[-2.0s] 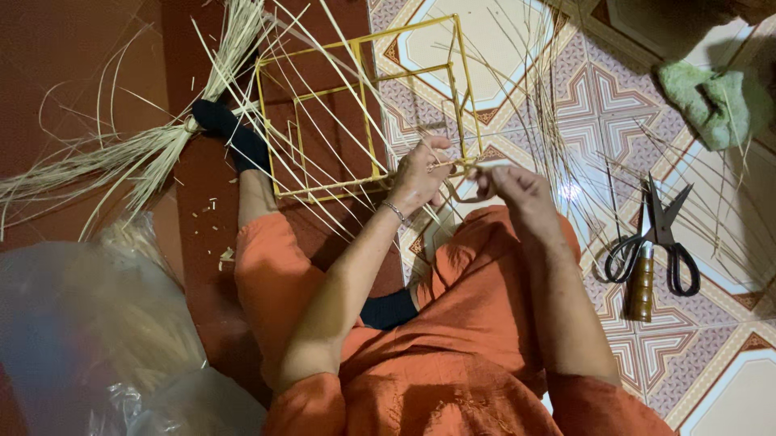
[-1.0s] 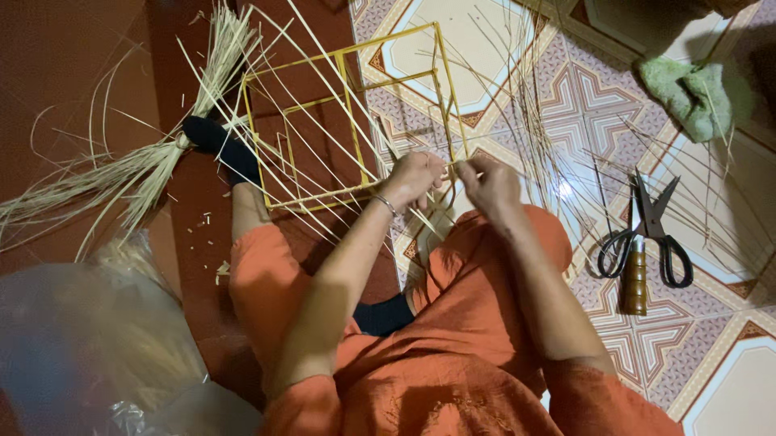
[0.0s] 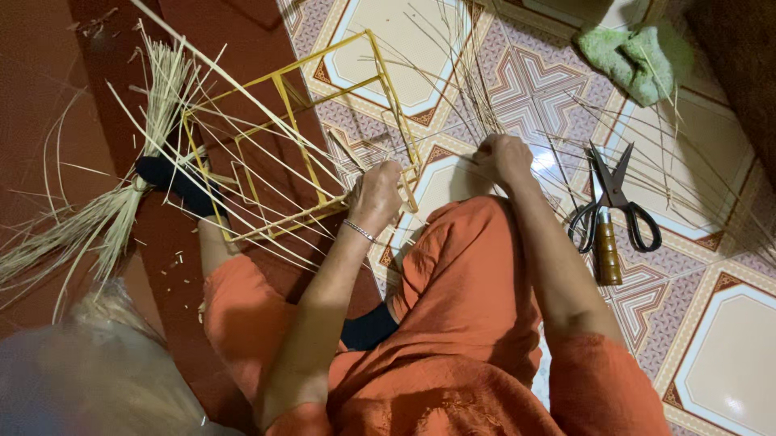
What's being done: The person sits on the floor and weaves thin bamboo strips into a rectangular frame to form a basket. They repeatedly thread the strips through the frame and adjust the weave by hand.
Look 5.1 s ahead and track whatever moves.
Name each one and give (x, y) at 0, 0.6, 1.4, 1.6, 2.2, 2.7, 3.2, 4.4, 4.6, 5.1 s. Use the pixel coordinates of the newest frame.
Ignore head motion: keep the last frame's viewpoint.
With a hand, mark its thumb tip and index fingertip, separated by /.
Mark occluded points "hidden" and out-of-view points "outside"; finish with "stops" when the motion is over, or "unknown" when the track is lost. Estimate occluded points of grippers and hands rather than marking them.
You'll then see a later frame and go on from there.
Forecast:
flat bamboo weaving strip: (415, 194) (409, 186) (415, 169) (409, 162) (357, 151) (418, 181) (433, 167) (380, 141) (381, 129) (399, 170)
left hand: (390, 183)/(395, 179) (397, 171)/(398, 167) (403, 137)/(406, 140) (379, 130)/(383, 134) (321, 129)/(322, 135) (393, 141)/(392, 146) (400, 160)/(397, 157) (406, 166)/(408, 160) (406, 162)/(403, 162) (406, 164)/(406, 154)
right hand: (474, 156)/(478, 151) (487, 148)/(493, 146) (451, 174)/(445, 171) (437, 181)/(433, 183) (424, 186)/(424, 179) (433, 182)/(432, 193) (441, 164)/(437, 175) (414, 189)/(415, 179) (417, 185)/(420, 179) (407, 192)/(416, 188)

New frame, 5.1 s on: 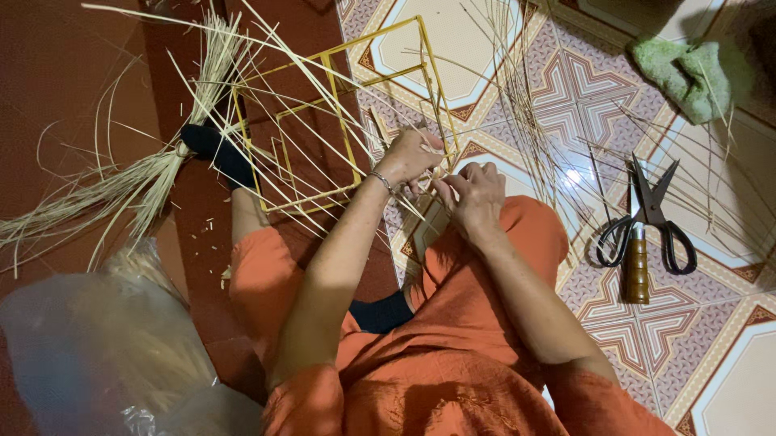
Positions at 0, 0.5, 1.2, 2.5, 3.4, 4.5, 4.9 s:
yellow rectangular wire frame: (346, 115) (346, 115) (336, 108) stops
flat bamboo weaving strip: (432, 163) (444, 169) (487, 134) (496, 148) (449, 108) (444, 157) (464, 116)
left hand: (439, 158)/(439, 148) (438, 153)/(440, 150) (425, 152)/(430, 145) (432, 153)/(430, 142) (428, 146)/(432, 128) (437, 157)/(432, 136) (429, 157)/(424, 129)
right hand: (437, 185)/(447, 182) (450, 176)/(448, 179) (517, 127)/(485, 140) (447, 172)/(453, 153) (452, 96)/(454, 99) (449, 168)/(453, 170) (462, 97)/(447, 108)

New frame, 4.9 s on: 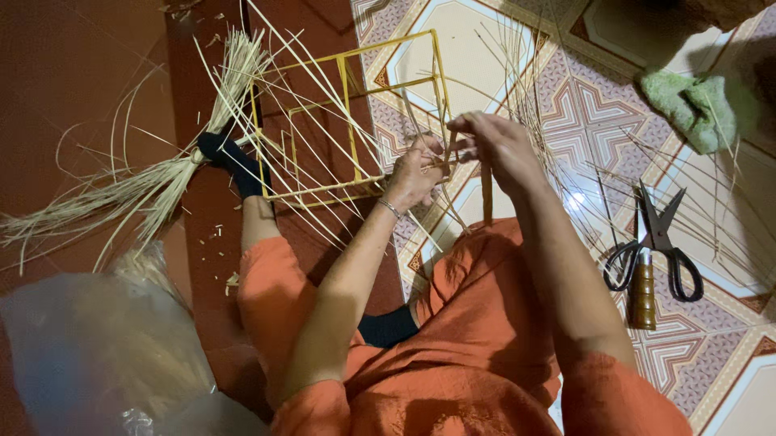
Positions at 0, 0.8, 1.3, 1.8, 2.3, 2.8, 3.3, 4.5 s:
yellow rectangular wire frame: (353, 119) (353, 118) (354, 117) (353, 119) (354, 119) (352, 118) (354, 117) (374, 113)
flat bamboo weaving strip: (475, 136) (447, 171) (482, 149) (453, 136) (466, 123) (443, 187) (459, 168) (477, 135)
left hand: (438, 174)/(435, 146) (447, 165)/(451, 164) (446, 168)/(440, 151) (441, 173)/(447, 154) (439, 150)/(455, 167) (452, 155)/(448, 171) (444, 165)/(451, 150) (470, 153)/(463, 153)
right hand: (474, 118)/(459, 128) (457, 174)/(464, 174) (499, 139)/(488, 153) (428, 100)/(428, 113) (485, 88)/(468, 122) (448, 180)/(457, 177) (474, 178)/(472, 174) (451, 121)/(464, 124)

